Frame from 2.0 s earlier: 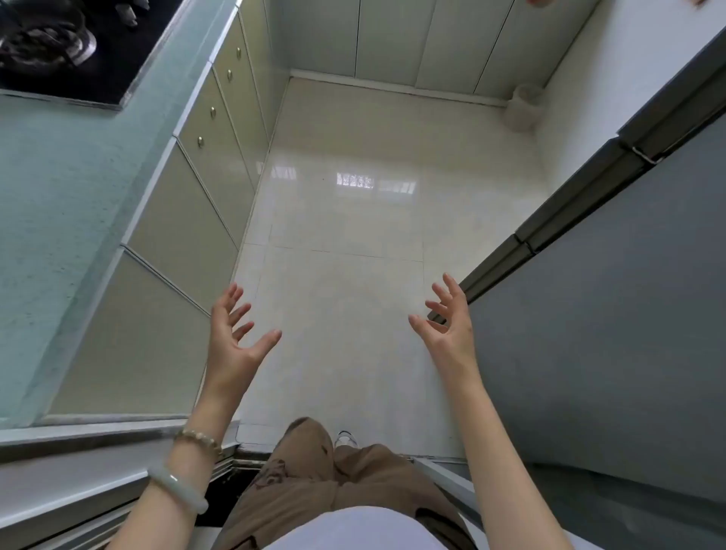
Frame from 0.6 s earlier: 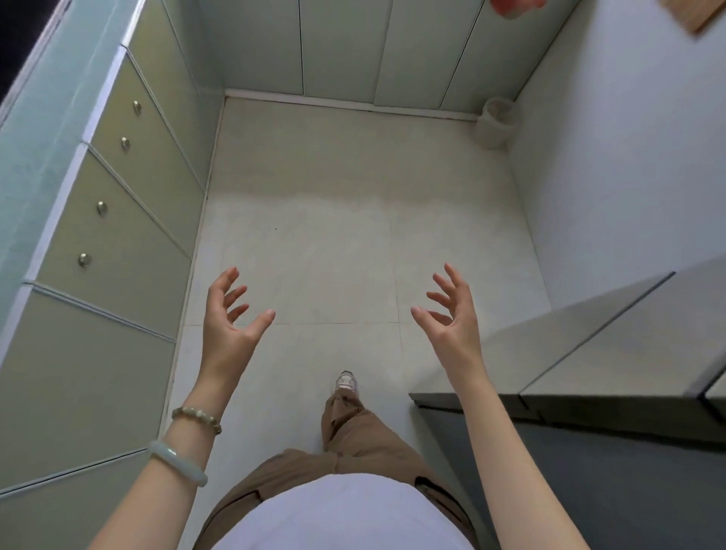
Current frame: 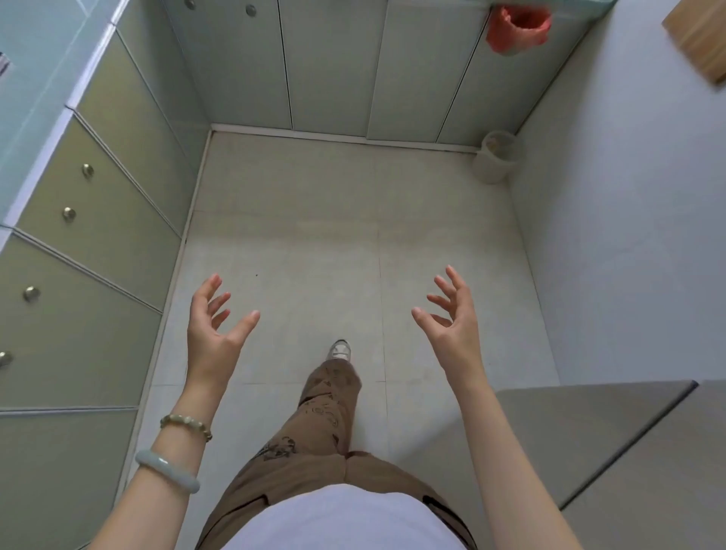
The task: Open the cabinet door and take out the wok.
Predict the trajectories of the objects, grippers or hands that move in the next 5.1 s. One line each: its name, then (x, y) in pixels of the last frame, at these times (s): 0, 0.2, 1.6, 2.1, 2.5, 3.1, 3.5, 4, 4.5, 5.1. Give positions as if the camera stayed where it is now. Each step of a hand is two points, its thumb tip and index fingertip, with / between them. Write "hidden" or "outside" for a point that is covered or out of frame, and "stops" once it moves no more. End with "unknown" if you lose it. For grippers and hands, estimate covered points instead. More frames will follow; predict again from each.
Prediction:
left hand: (256, 310)/(220, 274) (274, 257)/(243, 225) (322, 195)/(290, 201) (223, 219)/(180, 232) (142, 241)/(87, 254) (159, 260)/(121, 272) (192, 292)/(163, 300) (180, 287)/(149, 297) (107, 258)/(59, 264) (10, 246)/outside
right hand: (415, 307)/(447, 266) (418, 245)/(445, 205) (333, 97)/(302, 72) (237, 118)/(199, 90) (162, 128)/(122, 103) (169, 200)/(136, 182) (197, 242)/(172, 224) (190, 240)/(164, 223) (123, 224)/(85, 199) (71, 231)/(21, 209)

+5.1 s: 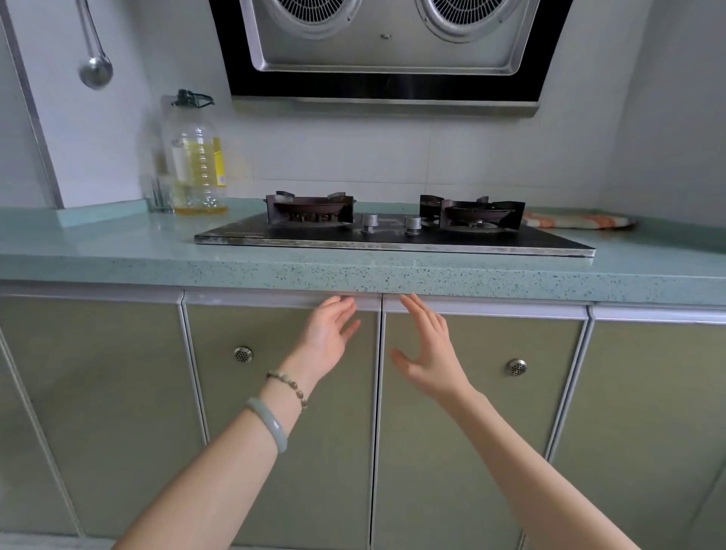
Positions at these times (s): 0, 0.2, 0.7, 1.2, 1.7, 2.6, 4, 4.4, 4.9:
green cabinet door with two vents: (293, 422) (291, 429) (276, 464) (210, 526) (136, 547) (100, 527) (95, 491) stops
green cabinet door with two vents: (471, 429) (471, 429) (471, 429) (471, 429) (471, 429) (471, 429) (485, 455) (527, 502) (608, 507)
left hand: (352, 306)/(345, 298) (351, 301)/(356, 294) (301, 350)/(318, 336) (139, 450)/(171, 387) outside (166, 450)/(148, 390) (432, 489)/(430, 475) outside outside
right hand: (394, 352)/(399, 298) (405, 355)/(407, 300) (381, 389)/(360, 323) (257, 466)/(185, 394) (90, 501)/outside (264, 432)/(207, 390) (440, 447)/(447, 445) (590, 547)/(581, 544) outside

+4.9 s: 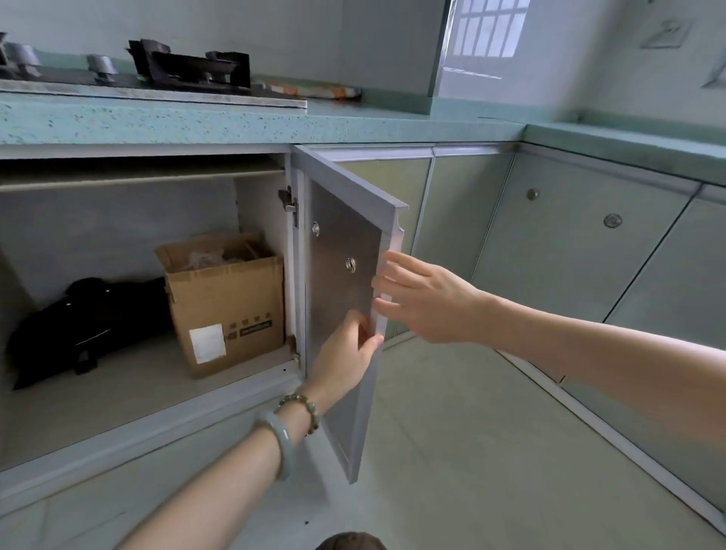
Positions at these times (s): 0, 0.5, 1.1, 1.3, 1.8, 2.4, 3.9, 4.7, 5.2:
green cabinet door with two vents: (343, 306) (364, 293) (362, 227) stops
black wok: (82, 321) (82, 321) (82, 321) (82, 321) (82, 321) (82, 321) (67, 338) (72, 337) (48, 333)
left hand: (380, 333)/(366, 333) (414, 317)/(406, 314) (182, 331)/(191, 329) (62, 351)/(87, 353) outside/(13, 378) (58, 348)/(66, 359) (111, 359)/(112, 360) (143, 371)/(142, 370) (159, 375)/(155, 368)
right hand: (406, 300)/(392, 295) (448, 285)/(439, 279) (251, 340)/(227, 302) (190, 343)/(182, 306) (108, 354)/(111, 341) (100, 348)/(103, 342) (98, 377)/(107, 374) (146, 392)/(148, 382) (175, 394)/(181, 387)

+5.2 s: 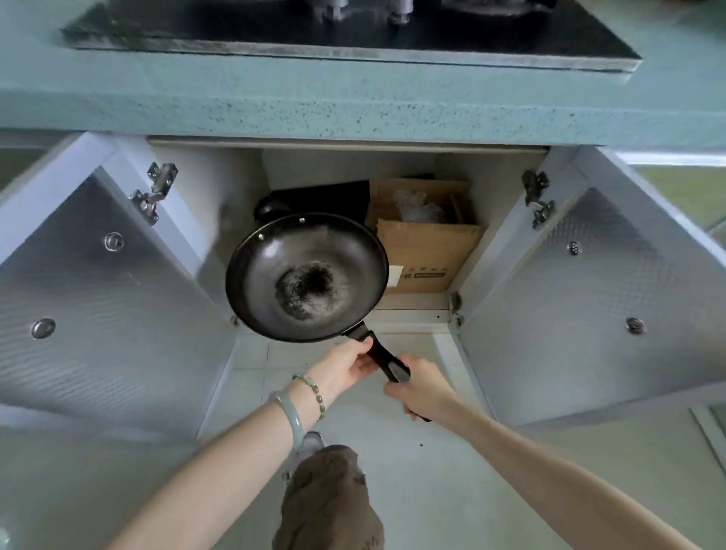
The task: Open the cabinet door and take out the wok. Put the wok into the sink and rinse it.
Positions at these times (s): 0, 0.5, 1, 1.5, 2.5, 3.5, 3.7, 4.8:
black wok: (307, 278) (305, 327) (275, 292) (534, 95) hidden outside outside outside
left hand: (374, 346)/(374, 343) (485, 477)/(493, 472) outside unknown
right hand: (393, 390)/(394, 378) outside unknown

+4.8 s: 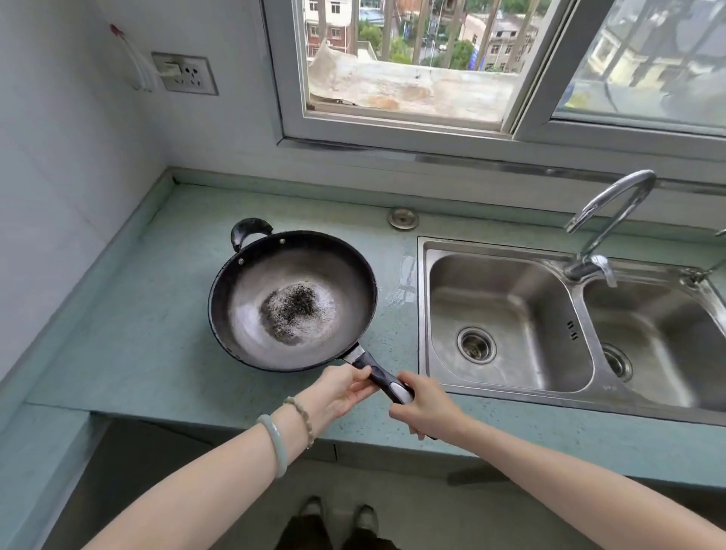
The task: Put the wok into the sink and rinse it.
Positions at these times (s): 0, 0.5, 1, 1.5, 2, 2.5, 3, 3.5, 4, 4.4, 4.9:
black wok: (293, 302) (293, 301) (293, 302) (293, 302) (291, 306) (292, 308) (351, 303) (476, 345) (506, 328) (494, 316) (486, 321)
left hand: (371, 378)/(374, 371) (366, 384)/(369, 379) (310, 363)/(314, 360) (230, 260)/(231, 256) (244, 220)/(238, 225) (250, 229)/(249, 235) (295, 211)/(295, 216) (400, 250)/(391, 253) (438, 244)/(432, 240) (435, 246)/(430, 243) (435, 255)/(428, 253)
right hand: (395, 412)/(397, 399) (381, 394)/(393, 396) (394, 363)/(396, 350) (363, 340)/(374, 317) (350, 376)/(382, 345) (373, 378)/(379, 365) (464, 385)/(459, 369) (627, 436)/(609, 405) (639, 416)/(626, 392) (603, 386)/(594, 372) (577, 385)/(580, 370)

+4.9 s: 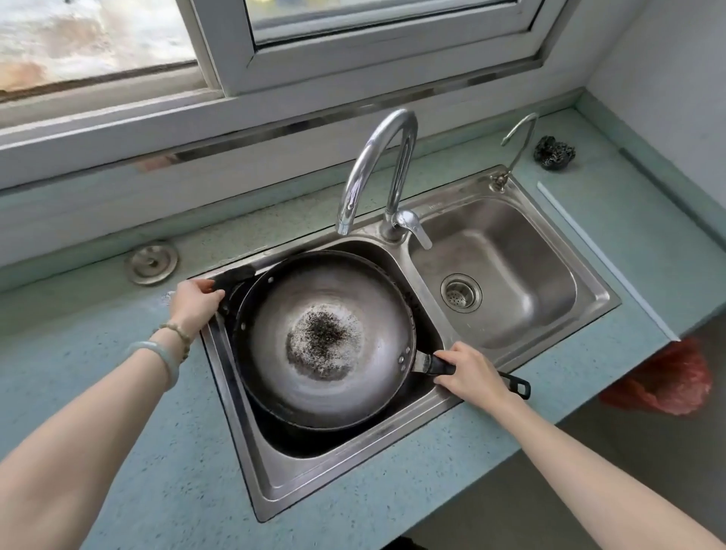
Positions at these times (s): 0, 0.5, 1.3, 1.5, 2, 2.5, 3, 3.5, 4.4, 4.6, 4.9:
left hand: (223, 293)/(217, 289) (225, 295)/(222, 292) (236, 316)/(214, 291) (224, 320)/(212, 288) (224, 320)/(212, 287) (230, 319)/(219, 288) (239, 302)/(218, 298) (225, 289)/(223, 299) (193, 304)/(203, 325) (197, 282)/(199, 301) (190, 307)/(195, 327)
right hand: (433, 378)/(432, 352) (429, 348)/(436, 343) (418, 233)/(417, 245) (418, 233)/(417, 245) (414, 225)/(415, 242) (419, 228)/(420, 227) (418, 350)/(436, 342) (451, 368)/(459, 359) (451, 340)/(465, 325) (450, 359)/(467, 347) (456, 354)/(479, 340)

